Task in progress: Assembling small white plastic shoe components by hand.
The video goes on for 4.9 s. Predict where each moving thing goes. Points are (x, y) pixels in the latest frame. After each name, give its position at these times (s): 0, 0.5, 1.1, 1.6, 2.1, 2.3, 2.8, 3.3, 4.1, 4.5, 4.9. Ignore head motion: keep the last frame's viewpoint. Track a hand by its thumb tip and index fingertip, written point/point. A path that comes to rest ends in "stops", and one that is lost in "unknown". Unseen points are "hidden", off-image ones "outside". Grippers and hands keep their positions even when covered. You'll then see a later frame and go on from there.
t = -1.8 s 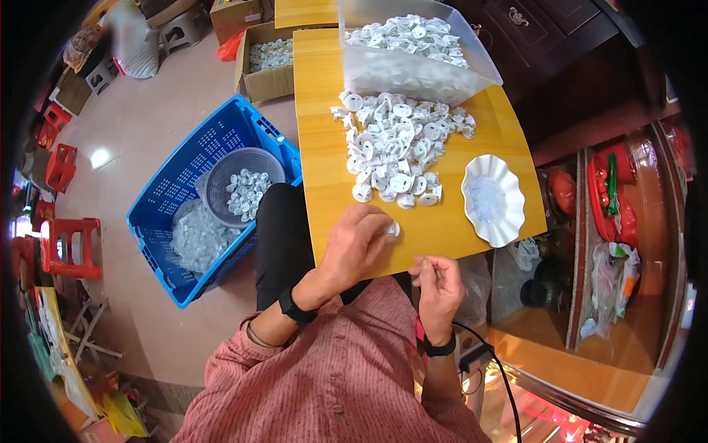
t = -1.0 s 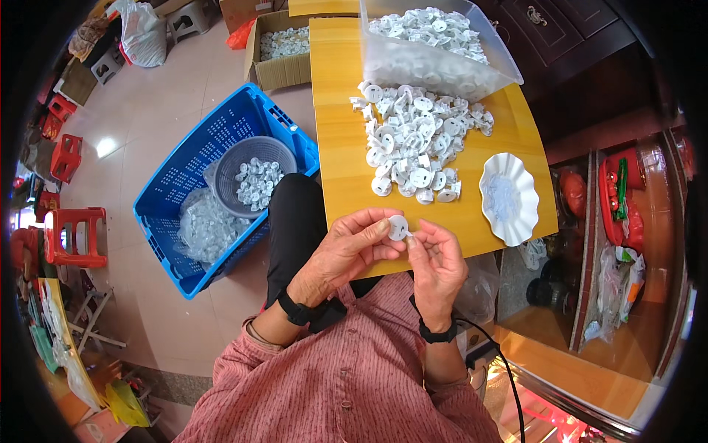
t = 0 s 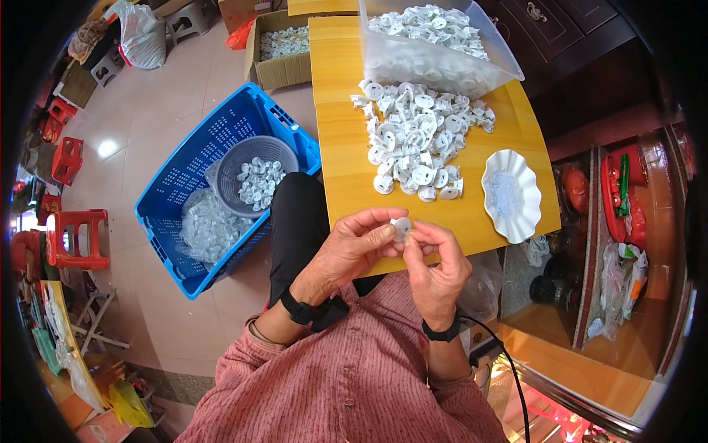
white round plastic component: (402, 228) (401, 228) (399, 227) (399, 231) (396, 231) (399, 232) (247, 160) hidden hidden hidden hidden
white round plastic component: (384, 184) (384, 184) (384, 184) (384, 184) (384, 184) (384, 184) (384, 184) (384, 184) (389, 194) (387, 203) (386, 204)
left hand: (387, 229)/(401, 212) (388, 230)/(403, 216) (389, 229)/(403, 219) (388, 228)/(402, 220) (382, 221)/(402, 218) (389, 224)/(404, 220) (235, 158)/(253, 158) (363, 190)/(364, 180) (387, 200)/(387, 185) (385, 212)/(386, 193) (382, 214)/(384, 198)
right hand: (411, 239)/(419, 226) (411, 239)/(418, 224) (410, 238)/(416, 218) (409, 236)/(414, 222) (408, 235)/(415, 224) (408, 235)/(415, 223) (414, 236)/(421, 227) (464, 224)/(473, 211) (469, 220)/(471, 211) (462, 224)/(461, 216) (455, 232)/(456, 221)

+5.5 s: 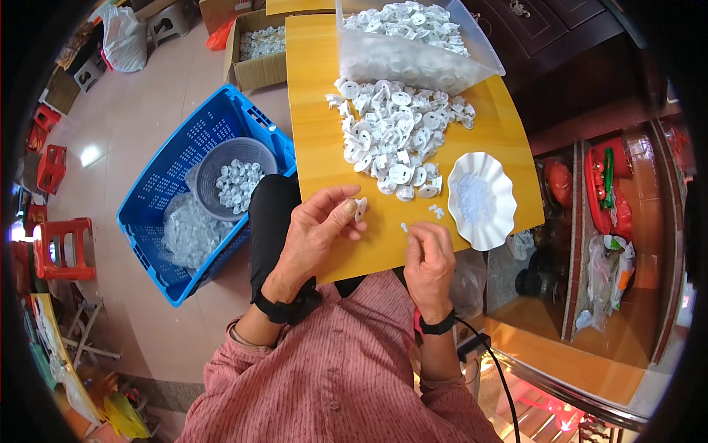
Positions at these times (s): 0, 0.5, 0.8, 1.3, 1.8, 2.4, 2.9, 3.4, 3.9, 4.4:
white round plastic component: (360, 208) (363, 213) (362, 211) (366, 216) (371, 224) (372, 225) (375, 227) (373, 231) (371, 229) (340, 210)
tiny translucent plastic insert: (404, 227) hidden hidden hidden (388, 234) (382, 232) hidden hidden hidden hidden
left hand: (350, 203)/(360, 197) (345, 205)/(363, 196) (343, 202)/(361, 194) (348, 209)/(364, 197) (359, 227)/(373, 207) (362, 232)/(374, 211) (366, 239)/(377, 215) (369, 244)/(378, 219) (367, 243)/(376, 218) (339, 223)/(344, 197)
right hand: (413, 239)/(413, 229) (402, 249)/(405, 233) (382, 275)/(391, 254) (394, 272)/(394, 266) (391, 242)/(396, 236) (389, 237)/(392, 231) (387, 234)/(392, 231) (383, 234)/(389, 232) (384, 233)/(389, 232) (405, 232)/(405, 229)

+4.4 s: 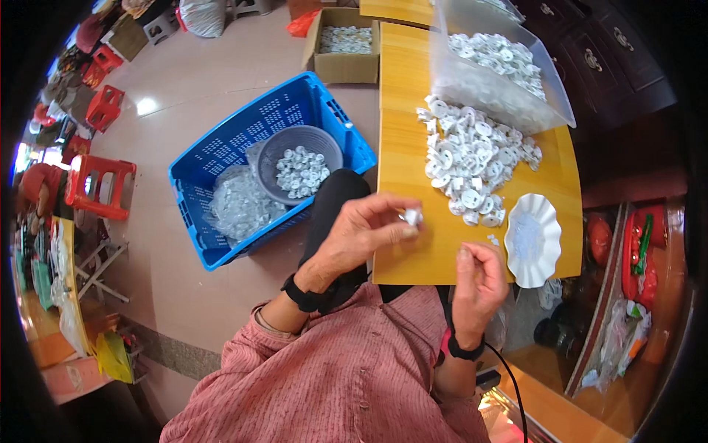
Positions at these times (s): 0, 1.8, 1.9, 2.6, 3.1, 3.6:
right hand: (464, 251)/(465, 249) outside/(562, 408) outside/(573, 405) unknown

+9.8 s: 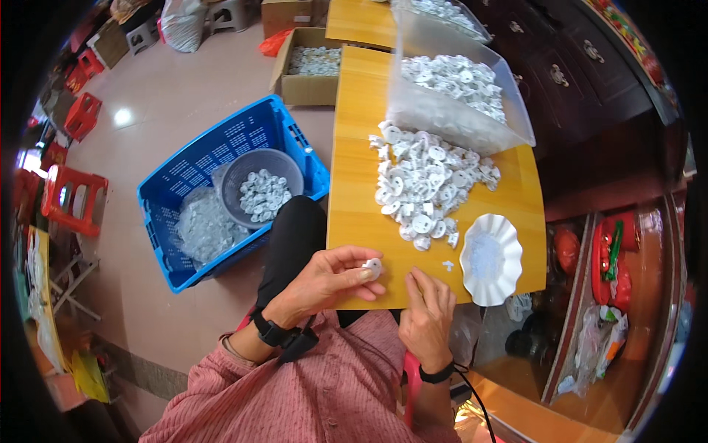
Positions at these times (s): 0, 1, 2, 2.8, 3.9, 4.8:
white round plastic component: (373, 267) (374, 266) (346, 236) (357, 249) (370, 265) (372, 268)
tiny translucent plastic insert: hidden hidden (353, 275) hidden (385, 276) (382, 275)
left hand: (370, 269)/(380, 258) (365, 271)/(380, 251) (336, 244)/(349, 221) (346, 254)/(357, 232) (361, 273)/(375, 251) (366, 280)/(375, 255)
right hand: (414, 304)/(413, 277) (405, 291)/(405, 286) (377, 289)/(379, 281) (373, 314)/(369, 304) (385, 282)/(388, 271) (387, 280)/(390, 274)

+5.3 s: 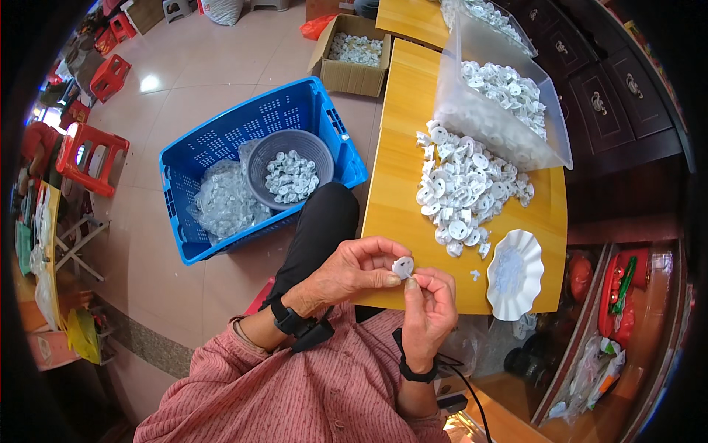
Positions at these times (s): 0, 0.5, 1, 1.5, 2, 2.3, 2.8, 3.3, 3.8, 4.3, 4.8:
white round plastic component: (403, 267) (403, 271) (401, 268) (399, 268) (389, 251) hidden hidden hidden hidden hidden hidden
white round plastic component: (455, 249) (455, 249) (455, 249) (455, 249) (455, 249) (455, 249) (455, 249) (453, 248) (442, 255) (399, 266) (399, 267)
left hand: (397, 278)/(408, 254) (398, 283)/(409, 261) (397, 282)/(406, 257) (396, 283)/(406, 261) (386, 260)/(394, 240) (293, 164)/(301, 162) (335, 187)/(340, 180) (406, 254)/(409, 245) (401, 265)/(404, 254) (399, 273)/(409, 259) (400, 274)/(406, 262)
right hand: (411, 283)/(417, 280) (409, 281)/(416, 280) (409, 281)/(414, 280) (406, 278)/(412, 279) (410, 277)/(415, 276) (414, 285)/(417, 282) (459, 292)/(469, 273) (454, 271)/(461, 248) (439, 266)/(452, 254) (453, 295)/(459, 288) (438, 295)/(441, 283)

